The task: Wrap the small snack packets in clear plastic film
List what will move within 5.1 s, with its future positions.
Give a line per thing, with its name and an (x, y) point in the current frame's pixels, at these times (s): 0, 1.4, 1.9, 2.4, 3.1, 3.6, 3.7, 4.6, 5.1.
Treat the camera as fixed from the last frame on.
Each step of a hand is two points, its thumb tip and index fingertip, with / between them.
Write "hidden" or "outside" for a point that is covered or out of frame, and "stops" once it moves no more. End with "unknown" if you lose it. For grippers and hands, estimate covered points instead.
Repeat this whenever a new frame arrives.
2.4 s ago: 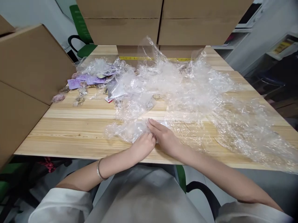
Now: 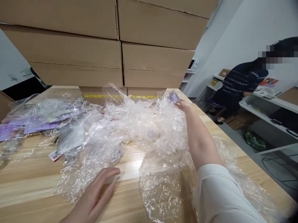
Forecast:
large clear plastic film sheet: (165, 180) (126, 199) (126, 194) (124, 201) (110, 210) (115, 222) (115, 222) (118, 204) (119, 207)
purple snack packet: hidden hidden hidden hidden hidden hidden hidden (37, 130) (21, 142)
left hand: (111, 185)/(118, 171) (88, 191)/(96, 184) outside outside (70, 172)/(82, 175) (83, 190)/(84, 185) (72, 188)/(69, 182) (46, 133)/(56, 129) (7, 141)/(12, 137)
right hand: (177, 94)/(177, 95) outside (142, 165)/(141, 165) (147, 147)/(147, 151) (126, 148)/(123, 137) (117, 158)/(110, 150) (126, 151)/(117, 152) (143, 158)/(149, 167) (143, 158)/(149, 168)

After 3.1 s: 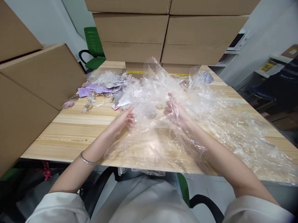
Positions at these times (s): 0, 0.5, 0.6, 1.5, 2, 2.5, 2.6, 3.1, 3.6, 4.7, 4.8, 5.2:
large clear plastic film sheet: (151, 136) (154, 144) (154, 144) (149, 145) (150, 147) (149, 146) (149, 147) (151, 143) (155, 144) (155, 144) (155, 147) (153, 147)
purple snack packet: hidden hidden hidden (102, 91) (102, 92) (120, 99) (122, 98) (98, 78) (150, 137) (153, 131) stops
silver foil snack packet: (122, 98) (122, 98) (122, 98) (122, 98) (122, 98) (122, 95) (124, 94) (94, 54) (150, 139) (150, 131) (152, 132) (155, 133)
left hand: (135, 106)/(136, 114) (143, 115)/(141, 116) (138, 112)/(133, 112) (107, 93)/(110, 92) (98, 89)/(98, 88) (119, 99)/(115, 100) (120, 97)/(117, 98) (84, 77)/(81, 76) (150, 128)/(145, 129) (153, 156)/(158, 157) (153, 162)/(160, 168) (143, 141)/(141, 148)
right hand: (168, 97)/(163, 94) (159, 105)/(152, 104) (166, 103)/(155, 107) (174, 115)/(176, 122) (173, 115)/(176, 123) (173, 115)/(174, 123) (172, 115)/(172, 121) (179, 111)/(177, 118) (183, 116)/(184, 124) (163, 140)/(152, 134) (161, 145)/(151, 141) (167, 147)/(158, 150)

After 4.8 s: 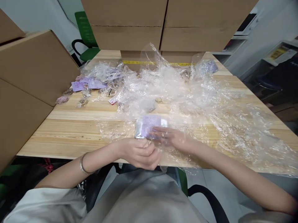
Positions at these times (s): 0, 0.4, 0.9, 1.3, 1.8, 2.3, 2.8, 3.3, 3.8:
large clear plastic film sheet: (154, 141) (152, 143) (153, 141) (153, 142) (150, 134) (150, 136) (145, 134) (160, 132) (159, 131)
purple snack packet: (151, 126) (152, 127) (155, 127) (155, 128) (148, 133) (151, 142) (146, 142) (154, 142) (154, 140)
left hand: (151, 159)/(158, 164) (140, 137)/(138, 144) (147, 125)/(148, 117) (144, 134)/(150, 116) (128, 126)/(135, 124) (120, 140)/(127, 132) (122, 130)/(119, 130) (159, 143)/(161, 131) (152, 146)/(161, 131)
right hand: (159, 141)/(149, 137) (166, 143)/(157, 145) (164, 125)/(162, 118) (162, 135)/(162, 125) (172, 132)/(164, 132) (186, 144)/(176, 141) (147, 144)/(140, 133) (171, 158)/(169, 153) unknown

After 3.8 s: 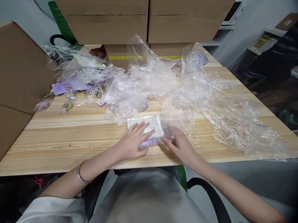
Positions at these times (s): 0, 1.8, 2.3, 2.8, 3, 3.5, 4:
large clear plastic film sheet: (153, 131) (218, 50) hidden hidden hidden hidden hidden
purple snack packet: (149, 141) (216, 51) hidden hidden hidden hidden hidden
silver foil snack packet: (145, 127) (215, 55) hidden hidden hidden hidden hidden
crumpled clear plastic film: (191, 88) (191, 88) (192, 85) (215, 128) (217, 163) (221, 183) (221, 183)
small clear plastic film sheet: hidden hidden hidden hidden (202, 120) (184, 125) (145, 132)
left hand: (148, 148)/(155, 131) (131, 114)/(136, 117) (141, 116)/(143, 117) (146, 126)/(148, 124) (147, 127)/(149, 127) (152, 126)/(148, 114) (132, 118)/(138, 114)

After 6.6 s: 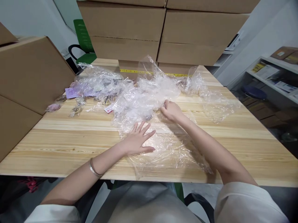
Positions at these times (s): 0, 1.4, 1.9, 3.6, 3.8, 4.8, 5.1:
small clear plastic film sheet: (163, 149) (159, 147) (161, 144) (162, 132) (161, 136) (164, 144) (163, 139)
small dark pink snack packet: (164, 106) (158, 140) (162, 141) (158, 144) (159, 146) (165, 145) (163, 138)
left hand: (154, 151)/(156, 131) (149, 143)/(149, 133) (130, 143)/(124, 143) (167, 145)/(170, 132) (145, 130)/(149, 123) (152, 148)/(161, 133) (152, 136)/(157, 134)
right hand: (163, 106)/(164, 105) (158, 149)/(155, 131) (169, 158)/(170, 136) (155, 154)/(155, 157) (156, 157)/(156, 159) (166, 162)/(170, 150) (175, 149)/(169, 138)

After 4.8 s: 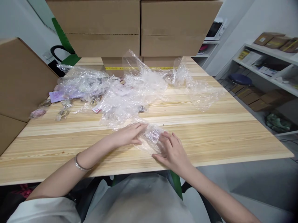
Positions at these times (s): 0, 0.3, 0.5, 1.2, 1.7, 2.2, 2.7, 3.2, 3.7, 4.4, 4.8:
small clear plastic film sheet: (153, 137) (152, 132) (155, 126) (154, 126) (150, 118) (150, 115) (151, 120) hidden hidden (186, 71) (186, 71)
small dark pink snack packet: (154, 137) (153, 132) (156, 126) (154, 126) (150, 119) (150, 116) (151, 120) hidden hidden (186, 71) (186, 71)
wrinkled clear plastic film piece: (181, 74) (181, 74) (181, 74) (181, 74) (181, 74) (181, 74) (181, 74) (181, 74) (179, 74) (145, 126) (150, 138)
left hand: (142, 142)/(149, 127) (141, 130)/(146, 128) (139, 126)/(147, 123) (146, 134)/(145, 121) (139, 131)/(143, 121) (140, 123)/(142, 108) (144, 126)/(148, 113) (146, 127)/(147, 119) (146, 125)/(146, 118) (139, 116)/(138, 110) (143, 119)/(149, 116)
right hand: (155, 153)/(158, 141) (164, 139)/(157, 130) (170, 136)/(159, 130) (165, 128)/(162, 119) (154, 119)/(148, 112) (154, 114)/(152, 111) (155, 120)/(149, 119) unknown

